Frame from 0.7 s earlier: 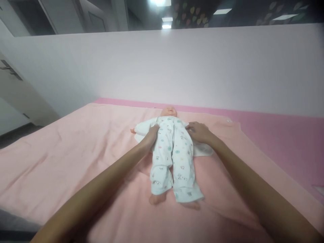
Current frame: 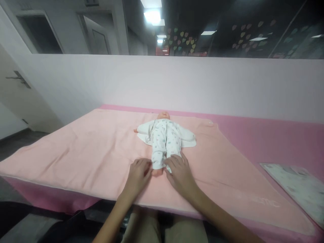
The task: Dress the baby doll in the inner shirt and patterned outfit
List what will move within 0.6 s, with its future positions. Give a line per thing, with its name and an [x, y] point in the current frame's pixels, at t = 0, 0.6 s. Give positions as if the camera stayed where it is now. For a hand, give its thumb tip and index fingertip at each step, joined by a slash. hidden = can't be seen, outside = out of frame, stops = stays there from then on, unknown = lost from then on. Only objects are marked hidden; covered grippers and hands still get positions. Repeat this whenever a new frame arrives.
left hand: [151, 169]/[153, 167] [142, 184]/[141, 185]
right hand: [169, 169]/[163, 165] [177, 180]/[170, 176]

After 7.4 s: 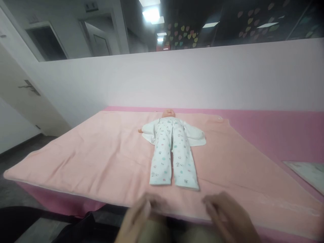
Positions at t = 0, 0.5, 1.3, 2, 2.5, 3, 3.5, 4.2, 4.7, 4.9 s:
white patterned baby shirt: [154, 130] [171, 127] [169, 121] [169, 127] [170, 127] [170, 128] [171, 129] [170, 130] [169, 124] [169, 124]
left hand: [144, 189]/[156, 197] [145, 133]/[140, 136] [149, 124]/[150, 124] unknown
right hand: [210, 195]/[207, 195] [200, 139]/[207, 140] [197, 127]/[198, 127] [187, 146]/[186, 143] [186, 142]/[191, 148] [189, 145]/[191, 151] [189, 123]/[189, 131] [169, 116]/[170, 116] [173, 134]/[177, 132] [175, 135]/[177, 134]

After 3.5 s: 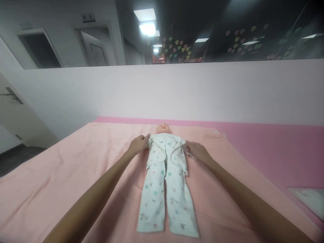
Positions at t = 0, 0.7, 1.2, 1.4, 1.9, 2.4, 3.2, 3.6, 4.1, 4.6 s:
left hand: [151, 135]/[148, 144] [163, 131]/[164, 133] [164, 162]/[162, 150] [160, 159]/[160, 155] [158, 155]/[160, 158] [166, 146]/[163, 149] [168, 147]/[166, 150] [169, 149]/[166, 151] [168, 148]/[167, 151] [166, 147]/[165, 151]
right hand: [186, 143]/[186, 151] [165, 134]/[166, 134] [169, 158]/[173, 155] [171, 159]/[173, 158] [167, 157]/[172, 158] [167, 150]/[172, 152] [168, 149]/[169, 147] [168, 149]/[167, 148] stops

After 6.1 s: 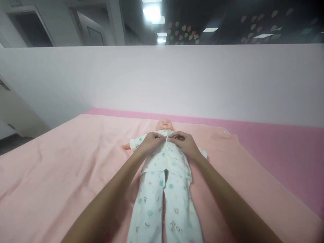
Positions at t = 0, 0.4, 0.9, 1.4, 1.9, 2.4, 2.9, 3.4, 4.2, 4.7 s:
left hand: [165, 139]/[164, 142] [166, 138]/[163, 143] [167, 138]/[165, 143] [166, 138]/[165, 141] [166, 138]/[165, 140] [167, 137]/[166, 140] [167, 137]/[165, 142] [166, 137]/[163, 141] [164, 131]/[165, 131] [165, 131]/[167, 131]
right hand: [168, 139]/[170, 139] [168, 139]/[170, 139] [167, 141]/[169, 139] [166, 140]/[169, 138] [167, 139]/[169, 138] [167, 140]/[169, 137] [167, 139]/[168, 138] [168, 138]/[168, 137] [170, 132]/[167, 128] [166, 131]/[167, 129]

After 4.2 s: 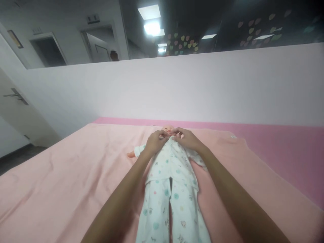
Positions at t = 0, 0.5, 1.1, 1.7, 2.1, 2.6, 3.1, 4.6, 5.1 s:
left hand: [169, 138]/[170, 137] [169, 137]/[171, 137] [171, 136]/[170, 140] [170, 137]/[168, 136] [170, 138]/[170, 139] [171, 137]/[169, 142] [171, 138]/[170, 140] [157, 139]/[156, 145] [140, 160]/[134, 145]
right hand: [174, 138]/[171, 134] [170, 138]/[171, 135] [171, 138]/[172, 137] [171, 138]/[171, 136] [171, 138]/[171, 136] [172, 138]/[171, 136] [172, 139]/[172, 137] [181, 139]/[179, 146] [207, 164]/[209, 152]

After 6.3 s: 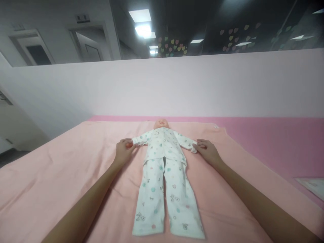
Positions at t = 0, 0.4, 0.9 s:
right hand: [195, 144]/[196, 147] [201, 139]/[202, 141] [195, 148]/[199, 151]

